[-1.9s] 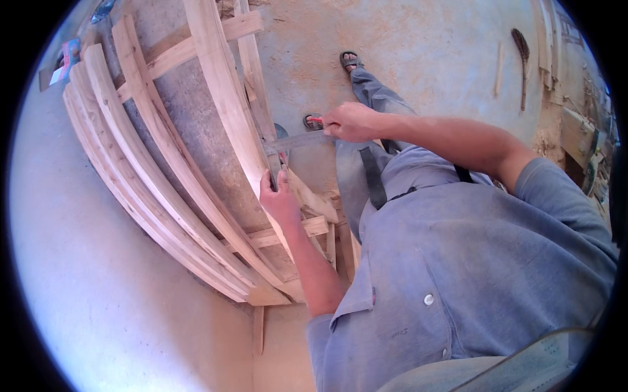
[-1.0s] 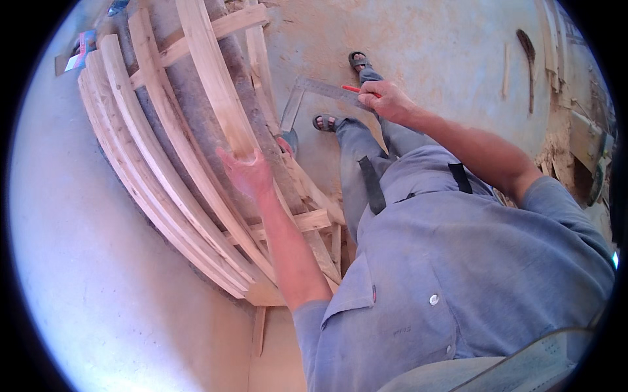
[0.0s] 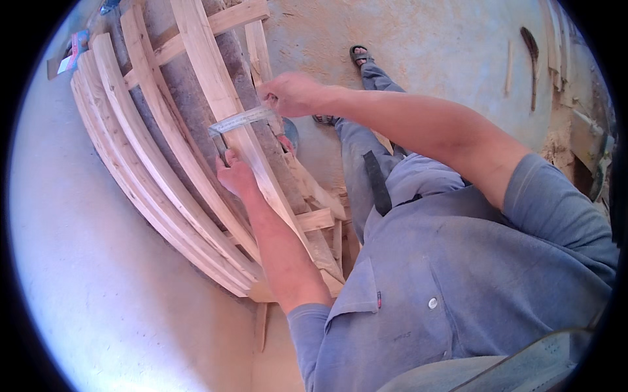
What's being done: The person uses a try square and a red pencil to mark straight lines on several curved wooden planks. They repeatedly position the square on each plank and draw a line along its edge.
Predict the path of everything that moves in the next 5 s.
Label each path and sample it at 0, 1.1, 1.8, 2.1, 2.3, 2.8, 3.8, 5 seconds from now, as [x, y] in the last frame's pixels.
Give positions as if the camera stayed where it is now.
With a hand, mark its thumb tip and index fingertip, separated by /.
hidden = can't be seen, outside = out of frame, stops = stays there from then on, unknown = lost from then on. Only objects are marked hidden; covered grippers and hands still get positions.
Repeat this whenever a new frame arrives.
metal try square: [235, 122] [239, 120] [237, 123] [240, 123] [243, 128] [233, 106] [232, 106] [255, 122]
red pencil: [270, 99] [292, 73] [228, 107] [265, 93] [291, 85] [276, 78] [273, 73] [285, 78]
left hand: [228, 150]/[221, 153] [233, 150]/[231, 155] [233, 148]/[231, 154] [233, 151]/[231, 157] [235, 156]/[234, 161] [228, 137]/[225, 146] [226, 138]/[222, 147] [247, 157]/[253, 162]
right hand: [272, 101]/[270, 100] [292, 82]/[299, 84] [230, 113]/[232, 111] [272, 94]/[282, 89] [290, 94]/[291, 93] [279, 90]/[282, 89] [278, 78]/[275, 75] [301, 104]/[286, 93]

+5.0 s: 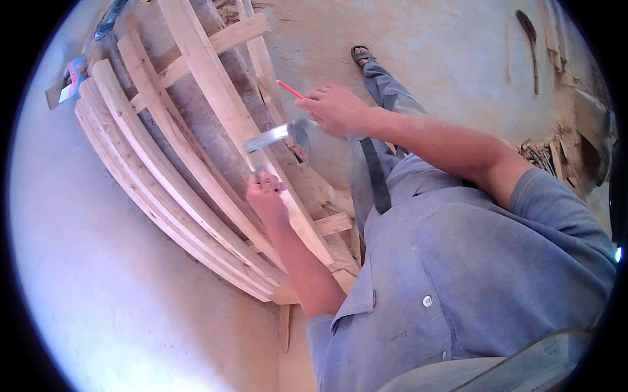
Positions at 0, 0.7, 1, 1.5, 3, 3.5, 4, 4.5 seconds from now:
metal try square: [269, 137] [440, 61] [456, 63] outside [353, 14] [297, 22] [219, 57] [211, 71]
red pencil: [293, 92] [446, 84] [458, 85] outside [377, 25] [326, 3] [244, 27] [243, 12]
curved wooden plank: [261, 159] [247, 132] [255, 137] [185, 268] [260, 176] [266, 169] [225, 161] [225, 161]
left hand: [264, 171]/[270, 175] [266, 130]/[229, 132] [268, 143]/[251, 136] [189, 255]/[168, 252] [274, 172]/[246, 168] [287, 177]/[255, 183] [229, 153]/[216, 159] [213, 111]/[202, 113]
right hand: [311, 117]/[296, 107] [451, 77]/[449, 87] [468, 81]/[466, 90] outside [390, 19]/[400, 36] [336, 9]/[348, 17] [252, 36]/[252, 37] [255, 23]/[250, 22]

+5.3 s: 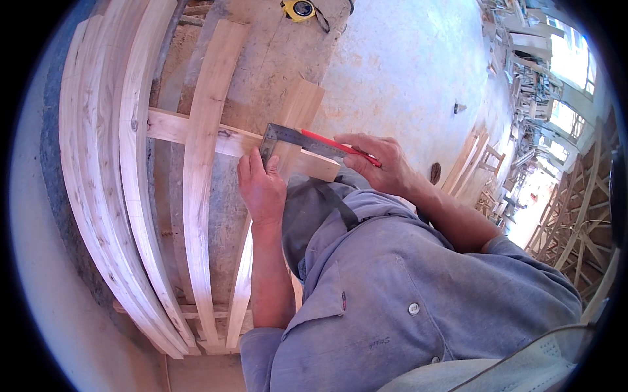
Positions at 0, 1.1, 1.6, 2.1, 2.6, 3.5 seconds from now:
metal try square: [295, 138] [297, 138] [302, 121] [302, 121] [303, 122] [349, 92]
red pencil: [339, 147] [354, 147] [354, 132] [341, 122] [358, 134] [366, 116]
left hand: [276, 159]/[257, 149] [274, 160]/[259, 152] [280, 144]/[262, 135] [281, 143]/[262, 133] [280, 142]/[263, 132] [313, 164]/[282, 150]
right hand: [348, 159]/[340, 142] [363, 158]/[357, 150] [360, 145]/[358, 138] [352, 134]/[344, 121] [376, 149]/[368, 139] [381, 123]/[380, 127]

